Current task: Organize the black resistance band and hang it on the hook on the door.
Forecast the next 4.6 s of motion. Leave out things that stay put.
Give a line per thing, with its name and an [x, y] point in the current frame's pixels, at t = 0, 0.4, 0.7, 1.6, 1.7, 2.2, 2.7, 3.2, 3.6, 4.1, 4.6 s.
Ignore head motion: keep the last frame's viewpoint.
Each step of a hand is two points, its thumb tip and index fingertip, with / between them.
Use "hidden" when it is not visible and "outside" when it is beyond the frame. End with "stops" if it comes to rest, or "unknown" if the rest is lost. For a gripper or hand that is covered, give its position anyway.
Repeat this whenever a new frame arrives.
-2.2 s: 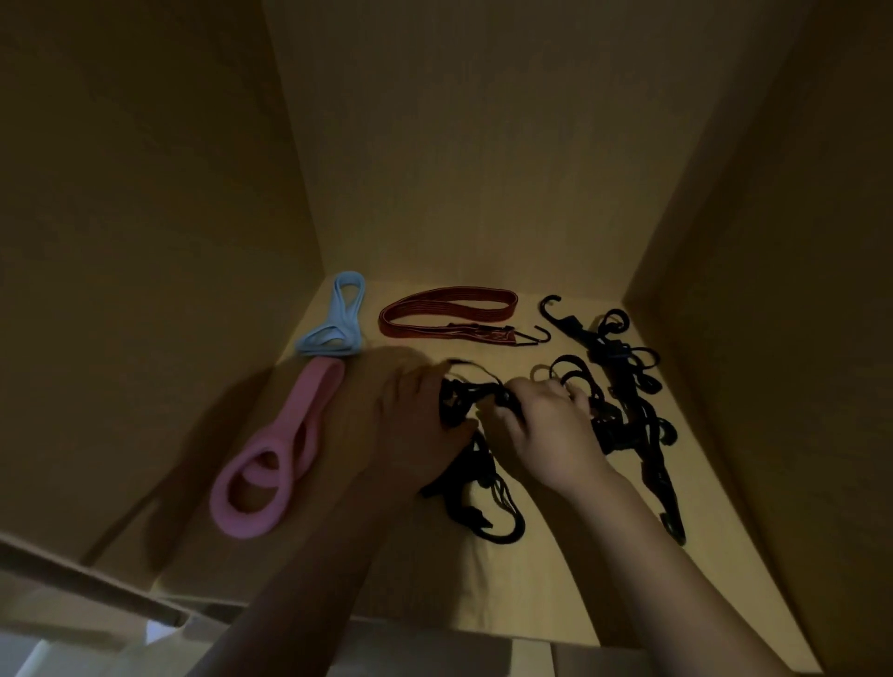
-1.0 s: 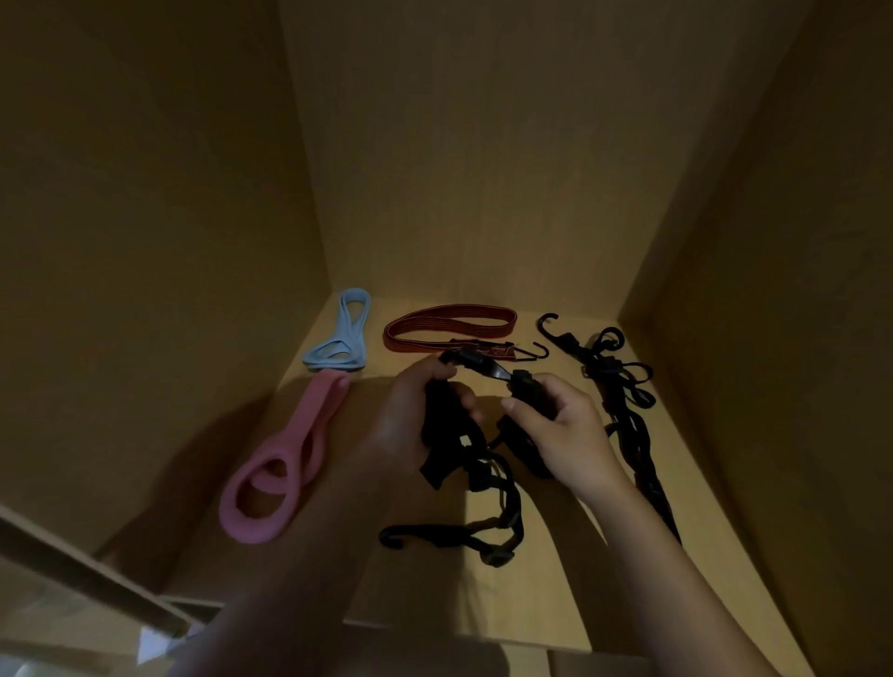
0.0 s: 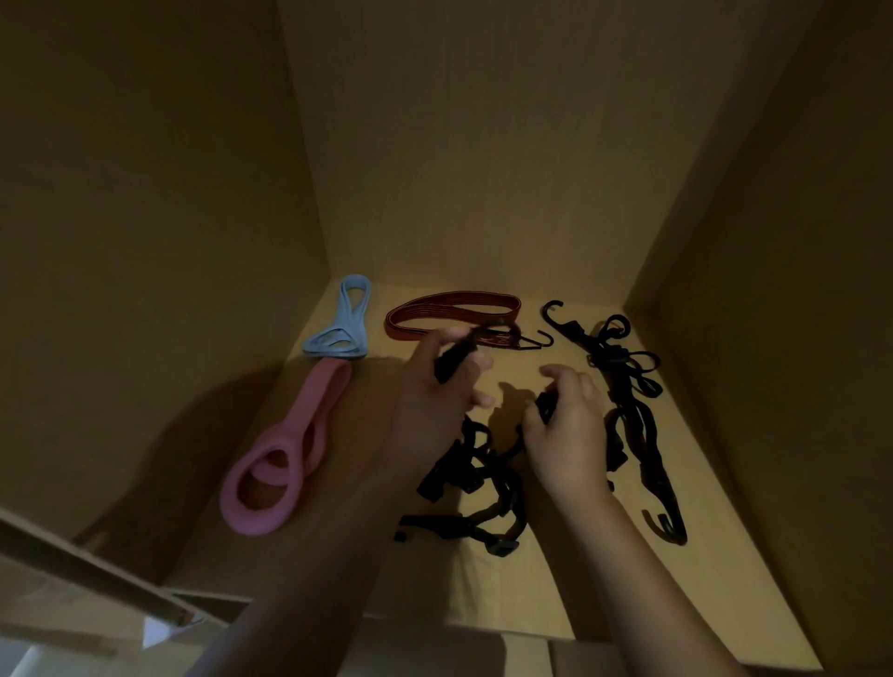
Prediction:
black elastic strap with hooks: [469, 463] [471, 409] [492, 403] [490, 381] [491, 382] [501, 365] [529, 363] [540, 368] [500, 390] [461, 448] [454, 527]
black elastic strap with hooks: [551, 412] [590, 426] [590, 426] [590, 426] [590, 426] [590, 426] [590, 426] [590, 426] [590, 426] [525, 416] [523, 417]
left hand: [480, 347]/[475, 324] [452, 261]/[486, 266] [405, 241]/[430, 248] [398, 236]/[432, 240] [396, 238]/[434, 240] [435, 204]/[464, 205] [424, 212]/[471, 212] [419, 252]/[460, 281] [483, 286]/[503, 293] [478, 342]/[483, 346] [518, 447]/[484, 425]
right hand: [525, 399]/[540, 359] [452, 389]/[436, 386] [454, 402]/[473, 415] [567, 388]/[536, 391] [551, 387]/[517, 390] [481, 372]/[485, 381] [536, 339]/[518, 362] [498, 380]/[511, 383] [472, 450]/[491, 446] [531, 375]/[526, 384] [534, 401]/[537, 402]

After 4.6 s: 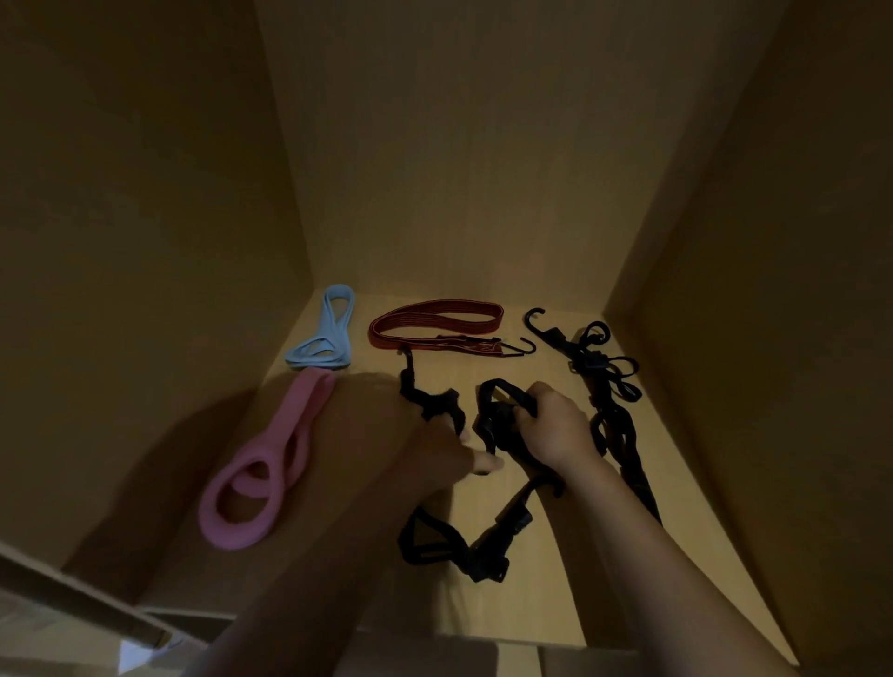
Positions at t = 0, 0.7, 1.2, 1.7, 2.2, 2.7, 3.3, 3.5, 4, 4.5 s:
black elastic strap with hooks: [440, 530] [438, 400] [443, 482] [447, 417] [433, 433] [438, 455] [449, 477] [446, 362] [460, 389] [484, 393]
black elastic strap with hooks: [505, 419] [474, 378] [516, 330] [502, 347] [495, 357] [528, 369] [482, 415] [468, 416] [483, 388] [508, 384]
left hand: [501, 449]/[468, 429] [447, 270]/[455, 293] [552, 404]/[551, 391] [471, 302]/[482, 314] [449, 297]/[461, 327] [450, 308]/[469, 364] [484, 326]/[493, 346] [452, 304]/[453, 321] [475, 264]/[488, 300] [528, 306]/[526, 321]
right hand: [516, 404]/[519, 405] [452, 380]/[435, 386] [520, 218]/[508, 238] [527, 293]/[498, 316] [504, 374]/[486, 382] [538, 358]/[525, 389] [465, 399]/[466, 443] [435, 440]/[453, 494] [450, 427]/[469, 408] [464, 407]/[463, 422]

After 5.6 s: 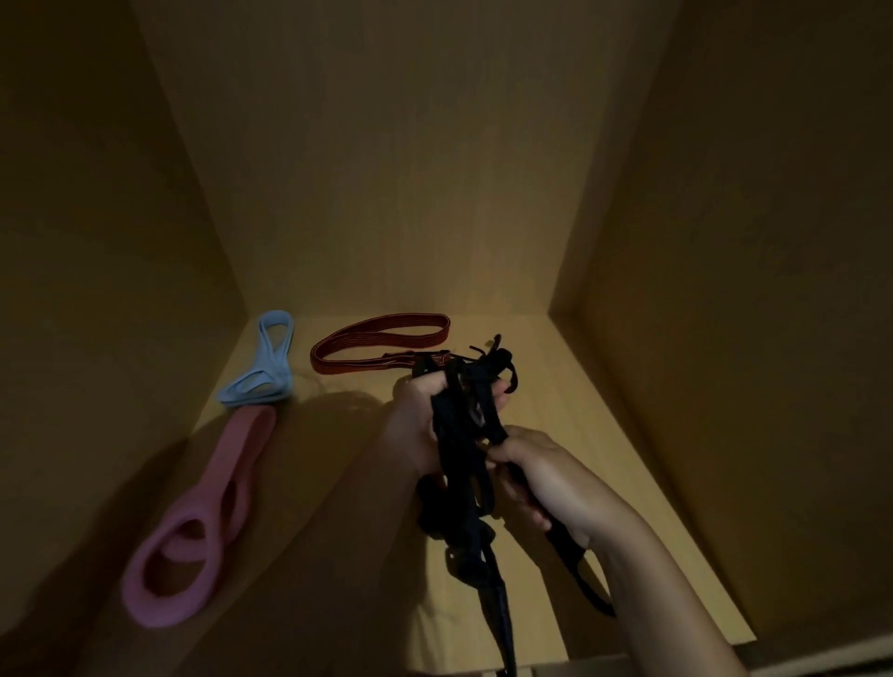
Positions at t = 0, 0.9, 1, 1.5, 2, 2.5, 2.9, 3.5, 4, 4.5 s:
black elastic strap with hooks: [449, 461] [432, 473] [428, 482] [411, 499] [402, 510] [403, 522] [430, 550] outside hidden hidden
black elastic strap with hooks: [467, 489] [440, 487] [436, 489] [422, 505] [415, 516] [414, 529] [441, 559] outside hidden hidden
black elastic strap with hooks: [500, 440] [471, 430] [471, 423] [450, 398] [406, 440] [424, 453] [485, 481] outside hidden hidden
left hand: [464, 381]/[505, 383] [455, 401]/[501, 395] [449, 407]/[490, 402] [431, 428]/[477, 397] [413, 403]/[415, 416] [459, 430]/[471, 443] [489, 440]/[493, 464] outside unknown
right hand: [489, 451]/[490, 468] [484, 322]/[467, 348] [489, 320]/[481, 339] [524, 317]/[523, 319] [532, 358]/[454, 424] [462, 441]/[449, 378] [524, 449]/[500, 446] outside unknown

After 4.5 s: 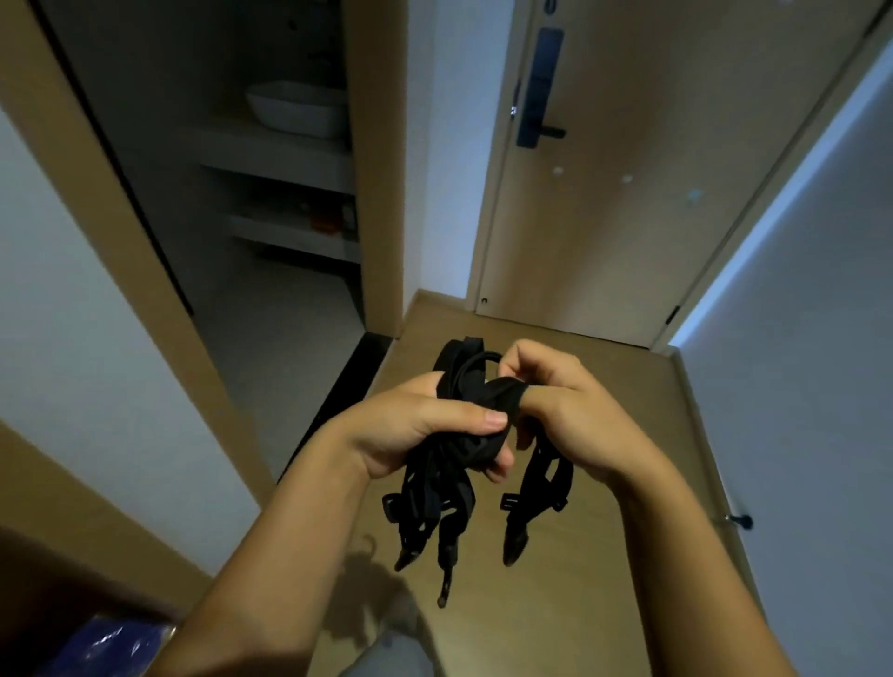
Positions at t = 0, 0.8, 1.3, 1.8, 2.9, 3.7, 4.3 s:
black elastic strap with hooks: [426, 475] [519, 207] [578, 160] [609, 112] outside outside outside
black elastic strap with hooks: [449, 482] [524, 211] [581, 163] [616, 113] outside outside outside
black elastic strap with hooks: [509, 405] [571, 167] [628, 117] [644, 69] outside outside outside
left hand: [505, 423]/[518, 424] [559, 174]/[551, 178] [596, 134]/[606, 123] [626, 89]/[631, 68] outside outside outside
right hand: [494, 395]/[508, 393] [562, 203]/[568, 198] [619, 146]/[620, 135] [627, 88]/[618, 79] outside outside outside

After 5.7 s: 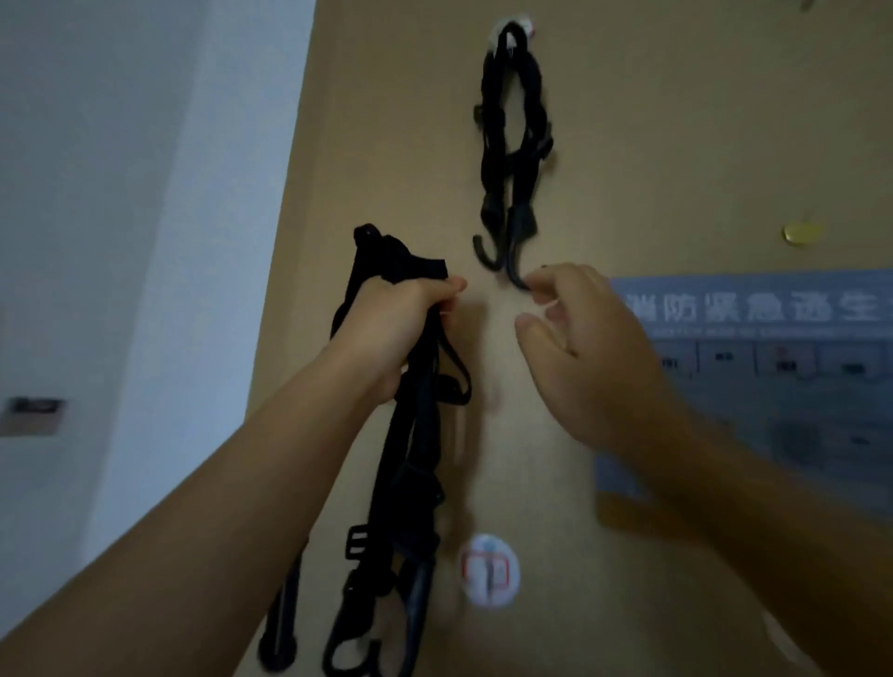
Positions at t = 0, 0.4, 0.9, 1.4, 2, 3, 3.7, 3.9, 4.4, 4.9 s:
black elastic strap with hooks: [398, 419] outside outside outside outside outside outside outside outside outside
black elastic strap with hooks: [421, 419] outside outside outside outside outside outside outside outside outside
left hand: [463, 279]/[463, 287] [522, 561]/[521, 569] outside outside outside outside outside outside outside outside
right hand: [519, 304]/[512, 276] outside/[432, 629] outside outside outside outside outside outside outside outside

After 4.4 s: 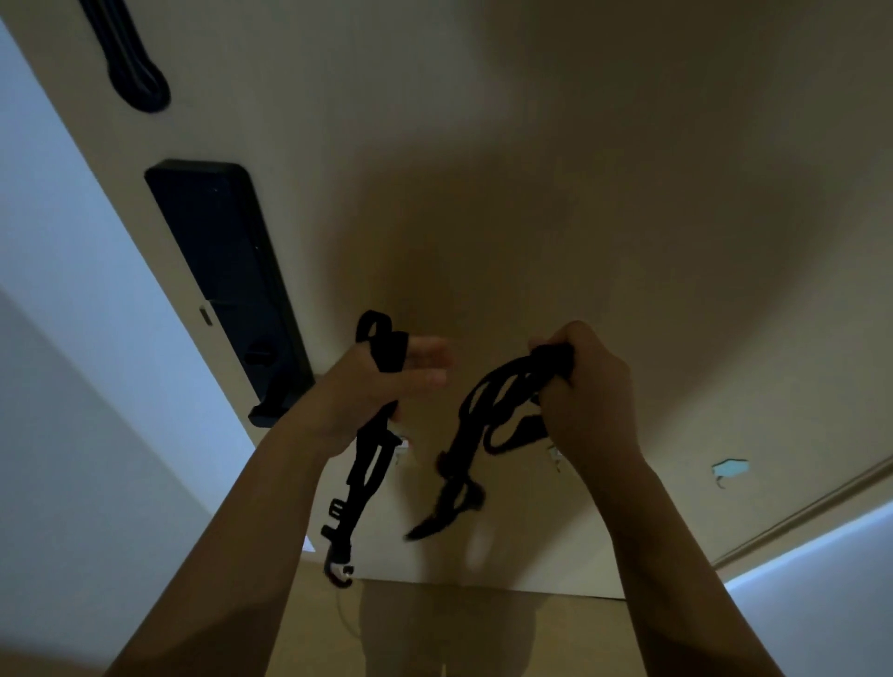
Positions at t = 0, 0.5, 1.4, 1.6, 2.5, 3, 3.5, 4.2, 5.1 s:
black elastic strap with hooks: [374, 426] [441, 419] [475, 244] [473, 120] hidden hidden hidden hidden [779, 349]
black elastic strap with hooks: [516, 384] [515, 354] [596, 99] outside hidden hidden hidden hidden hidden
left hand: [461, 388]/[458, 342] [497, 378]/[472, 392] [592, 130]/[599, 123] outside unknown
right hand: [542, 362]/[539, 358] [545, 342]/[556, 347] [618, 107]/[574, 94] outside unknown

